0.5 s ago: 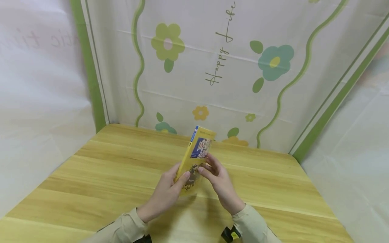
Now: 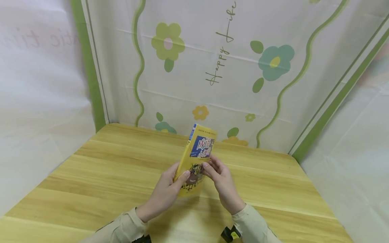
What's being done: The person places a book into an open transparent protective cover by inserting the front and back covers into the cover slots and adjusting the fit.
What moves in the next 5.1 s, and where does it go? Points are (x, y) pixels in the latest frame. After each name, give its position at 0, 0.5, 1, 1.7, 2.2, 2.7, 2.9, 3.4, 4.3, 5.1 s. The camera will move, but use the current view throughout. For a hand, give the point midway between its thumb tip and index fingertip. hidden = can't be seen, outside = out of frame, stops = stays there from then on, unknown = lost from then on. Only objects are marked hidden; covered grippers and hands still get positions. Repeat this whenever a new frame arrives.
left hand: (191, 167) (191, 166) (189, 165) (187, 162) (185, 163) (185, 162) (185, 161) (184, 161) (184, 162) (179, 162)
right hand: (206, 159) (210, 159) (212, 158) (213, 159) (212, 161) (214, 162) (215, 161) (215, 162) stops

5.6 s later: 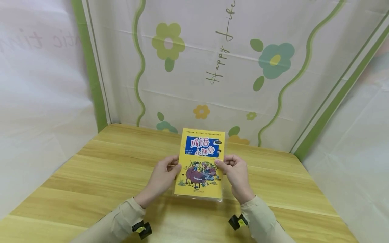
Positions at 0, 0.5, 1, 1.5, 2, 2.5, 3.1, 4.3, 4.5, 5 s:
yellow book in transparent cover: (201, 163) (200, 165) (198, 168) (197, 170) (197, 173) (198, 175) (198, 181) (201, 178) stops
left hand: (181, 162) (180, 164) (179, 167) (179, 171) (181, 173) (182, 183) (181, 185) (183, 179) (183, 182) (181, 187)
right hand: (219, 162) (217, 163) (215, 167) (214, 172) (214, 176) (213, 179) (214, 184) stops

